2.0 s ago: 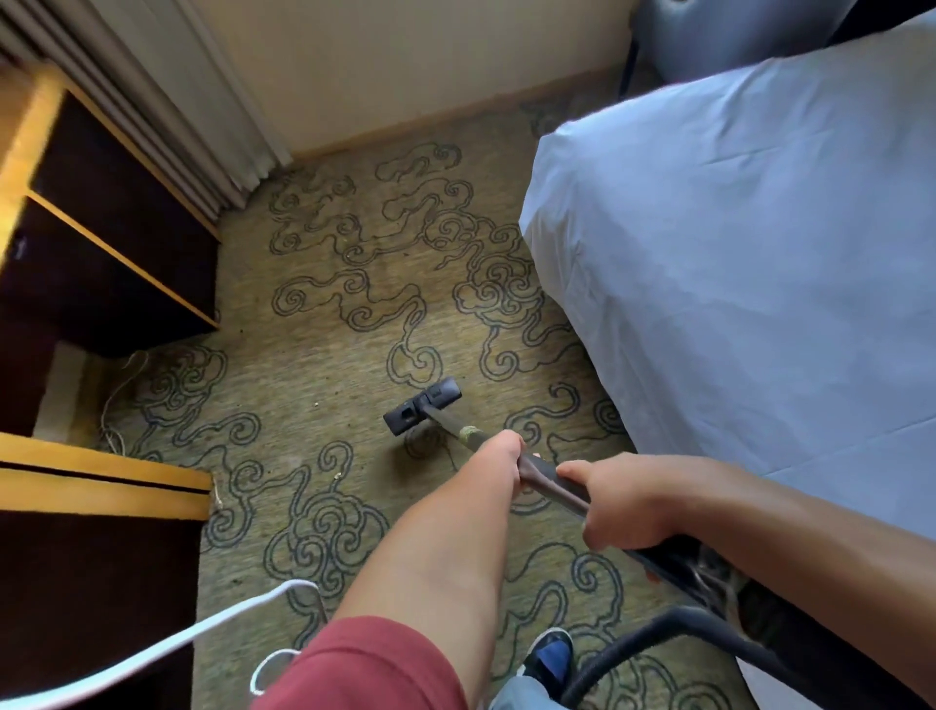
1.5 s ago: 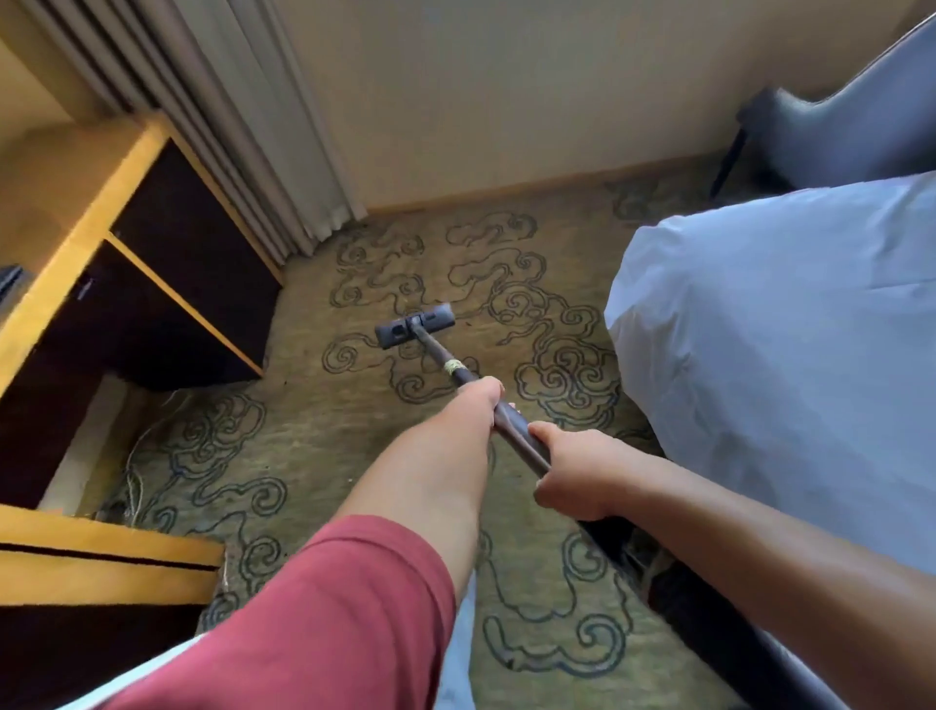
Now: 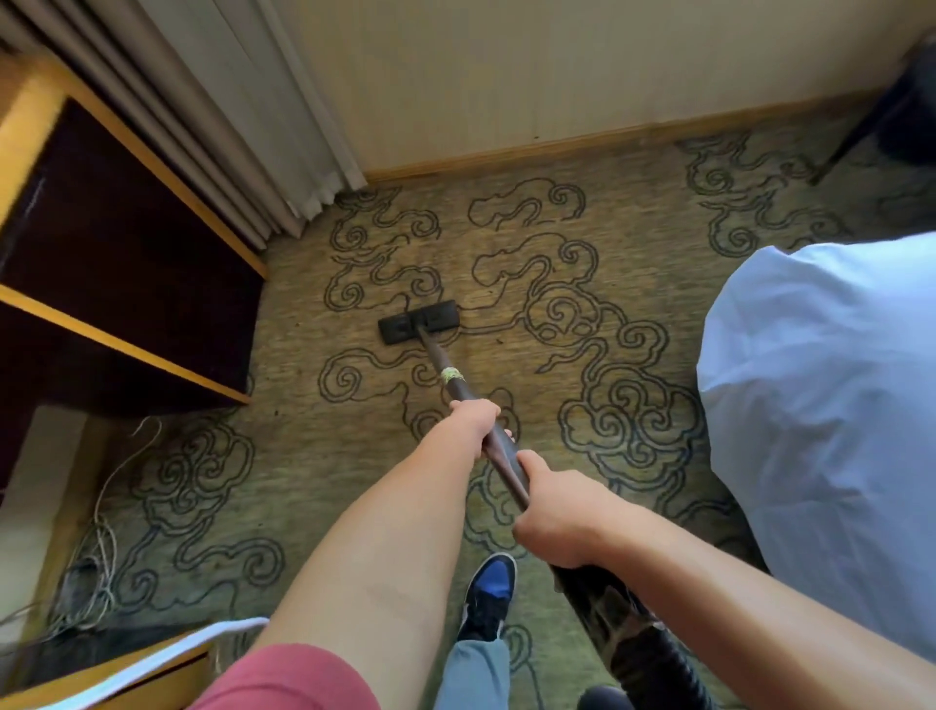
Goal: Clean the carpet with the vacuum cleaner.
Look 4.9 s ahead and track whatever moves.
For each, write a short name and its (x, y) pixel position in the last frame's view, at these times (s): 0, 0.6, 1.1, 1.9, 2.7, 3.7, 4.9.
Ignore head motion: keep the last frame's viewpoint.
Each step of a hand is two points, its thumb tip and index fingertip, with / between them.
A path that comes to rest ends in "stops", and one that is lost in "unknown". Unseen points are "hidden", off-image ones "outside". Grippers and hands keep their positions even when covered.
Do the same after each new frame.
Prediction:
vacuum cleaner wand with black floor head and hose: (499, 448) (595, 677) outside outside (312, 590) (323, 688) outside
left hand: (498, 412)/(481, 413) (571, 591)/(549, 575) outside outside (331, 531)/(333, 522) (323, 608)/(321, 602) outside
right hand: (531, 516)/(522, 460) outside outside outside outside/(305, 644) outside outside

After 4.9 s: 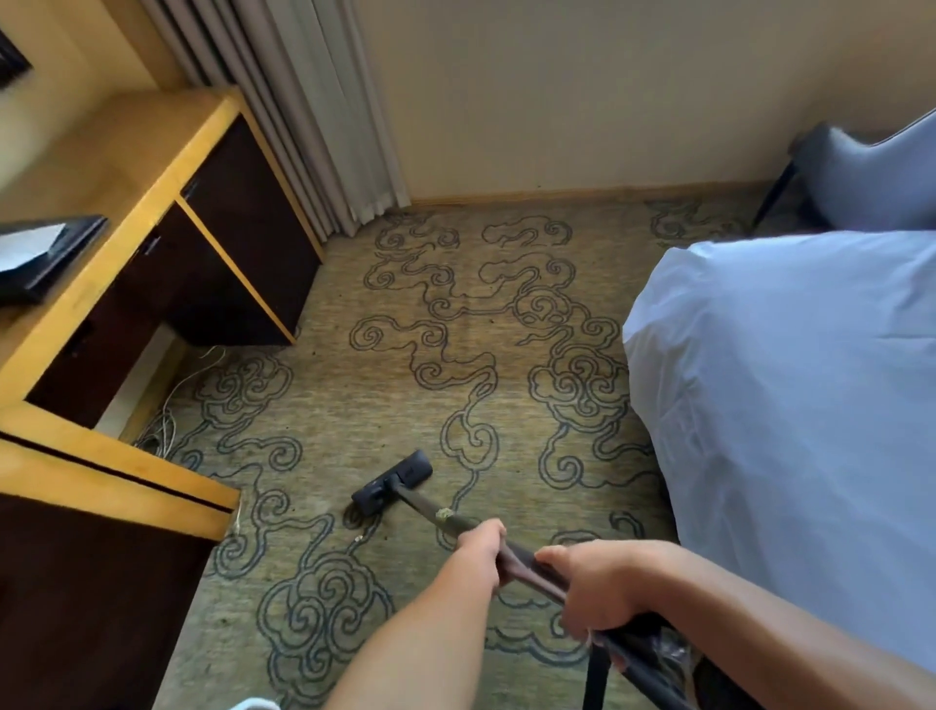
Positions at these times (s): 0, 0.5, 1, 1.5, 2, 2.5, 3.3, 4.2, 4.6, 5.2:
vacuum cleaner wand with black floor head and hose: (515, 561) (488, 427) (496, 265) (499, 211) (483, 200) (491, 209) (577, 287) (581, 362) (608, 399) (714, 447)
left hand: (511, 535)/(503, 541) (485, 426)/(481, 429) (497, 267)/(485, 281) (496, 206)/(488, 220) (485, 200)/(474, 210) (492, 212)/(485, 224) (568, 290)/(570, 299) (579, 361)/(581, 375) (602, 394)/(606, 410) (689, 448)/(685, 447)
right hand: (576, 624)/(545, 571) (527, 426)/(525, 422) (525, 257)/(512, 245) (511, 202)/(504, 196) (487, 192)/(484, 185) (496, 201)/(495, 193) (606, 281)/(581, 267) (597, 371)/(587, 354) (635, 417)/(619, 389) (801, 479)/(763, 443)

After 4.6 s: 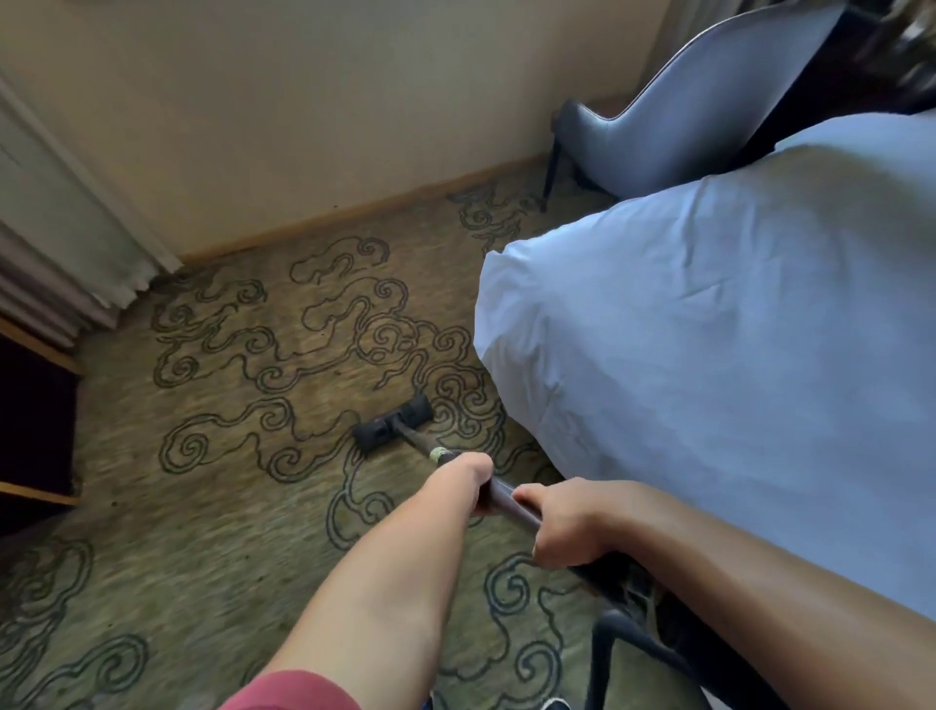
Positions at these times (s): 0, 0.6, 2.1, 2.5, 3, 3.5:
vacuum cleaner wand with black floor head and hose: (500, 495) (623, 514) (161, 551) (114, 578) (154, 605) (184, 699)
left hand: (490, 471)/(500, 484) (592, 498)/(588, 498) (173, 519)/(168, 531) (132, 548)/(132, 563) (160, 576)/(175, 587) (189, 652)/(201, 664)
right hand: (546, 553)/(512, 500) (734, 574)/(675, 520) (173, 581)/(165, 555) (113, 596)/(110, 572) (161, 641)/(150, 609) outside/(180, 701)

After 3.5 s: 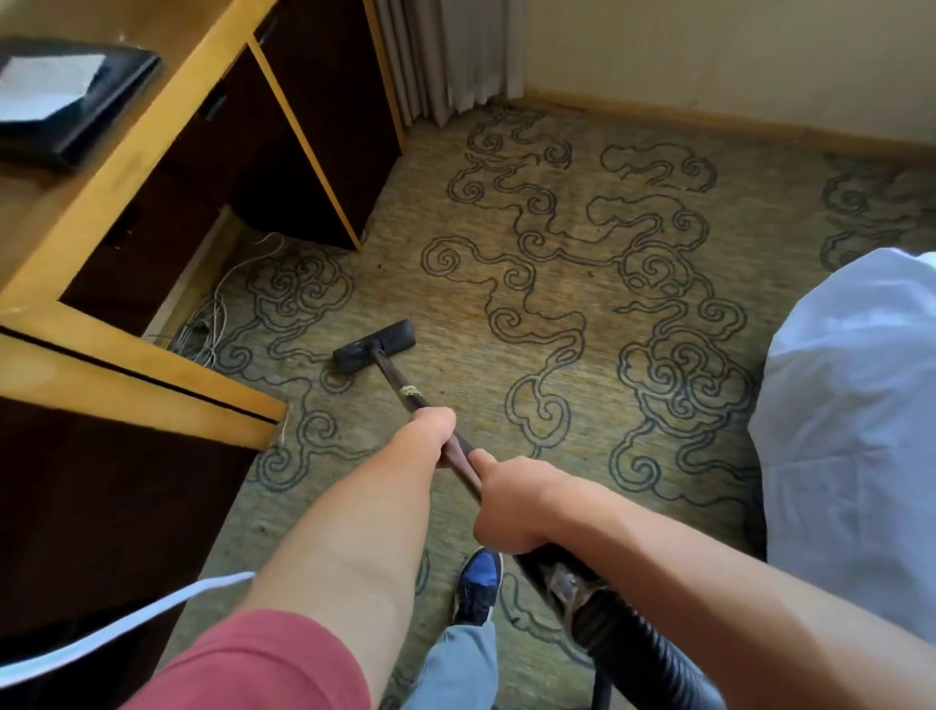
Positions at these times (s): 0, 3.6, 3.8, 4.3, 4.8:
vacuum cleaner wand with black floor head and hose: (458, 455) outside outside outside outside
left hand: (452, 420)/(449, 434) (486, 694)/outside outside outside outside
right hand: (496, 515)/(480, 460) outside outside outside outside

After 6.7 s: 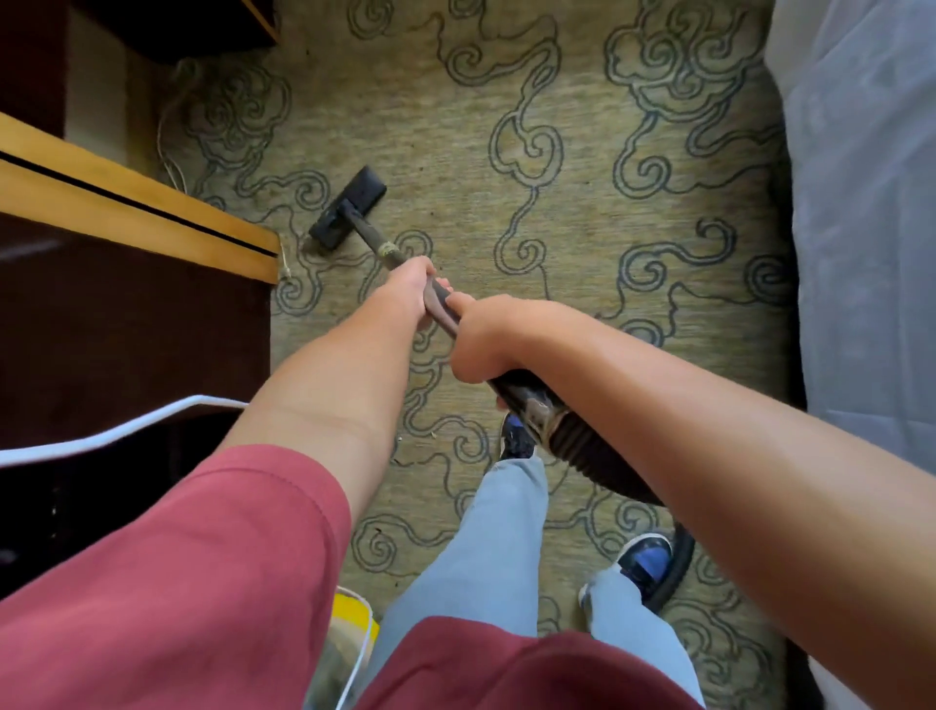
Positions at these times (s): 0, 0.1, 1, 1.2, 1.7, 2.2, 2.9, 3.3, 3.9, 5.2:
vacuum cleaner wand with black floor head and hose: (437, 300) (464, 330) (661, 561) (614, 507) (459, 339) (465, 348) (661, 526) (550, 450) (420, 271) (620, 544)
left hand: (437, 277)/(433, 281) (461, 298)/(459, 306) (626, 487)/(614, 481) (587, 446)/(577, 442) (454, 307)/(455, 311) (459, 306)/(454, 311) (634, 455)/(622, 448) (540, 396)/(534, 394) (423, 241)/(427, 246) (593, 465)/(590, 473)
right hand: (474, 351)/(456, 286) (504, 391)/(481, 319) outside/(717, 611) (713, 652)/(665, 552) (496, 399)/(484, 331) (523, 435)/(484, 356) (778, 681)/(712, 559) (608, 567)/(586, 470) (450, 323)/(432, 259) outside/(660, 574)

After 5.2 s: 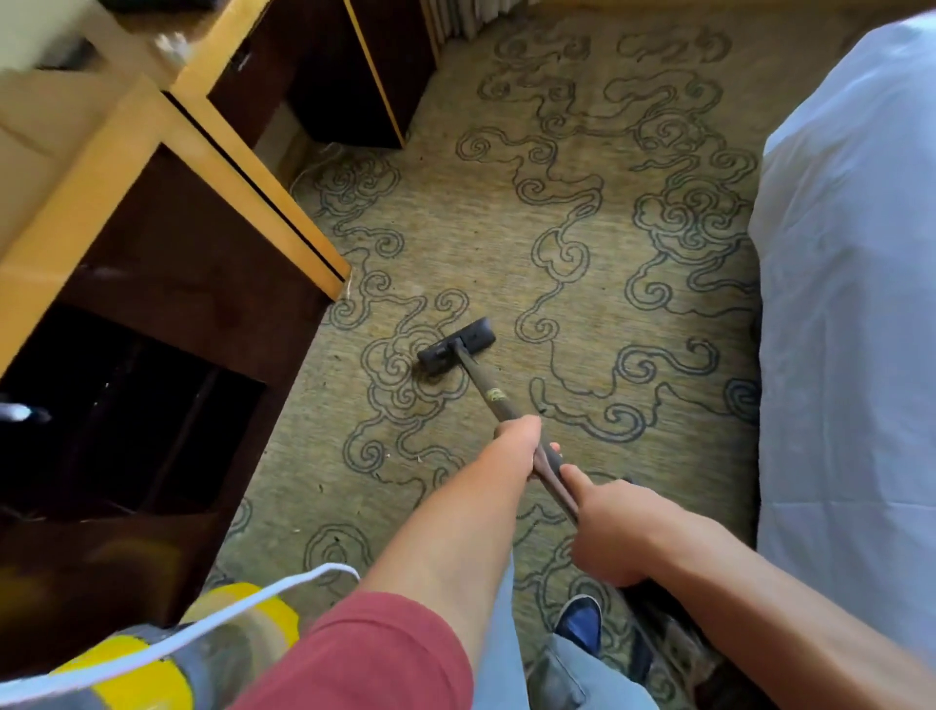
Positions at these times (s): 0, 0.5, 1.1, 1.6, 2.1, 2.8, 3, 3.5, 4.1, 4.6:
vacuum cleaner wand with black floor head and hose: (546, 461) (427, 492) (305, 483) (339, 528) (442, 699) outside outside outside (393, 568) (339, 541)
left hand: (543, 424)/(541, 440) (425, 440)/(424, 450) (314, 444)/(325, 469) (352, 486)/(360, 500) (441, 615)/(444, 639) outside outside/(581, 707) (544, 699)/(537, 682) (399, 534)/(403, 533) (351, 503)/(350, 514)
right hand: (596, 536)/(564, 451) (466, 585)/(428, 482) (301, 548)/(298, 478) (337, 601)/(331, 527) outside/(443, 707) outside outside outside (410, 666)/(399, 588) (345, 632)/(335, 541)

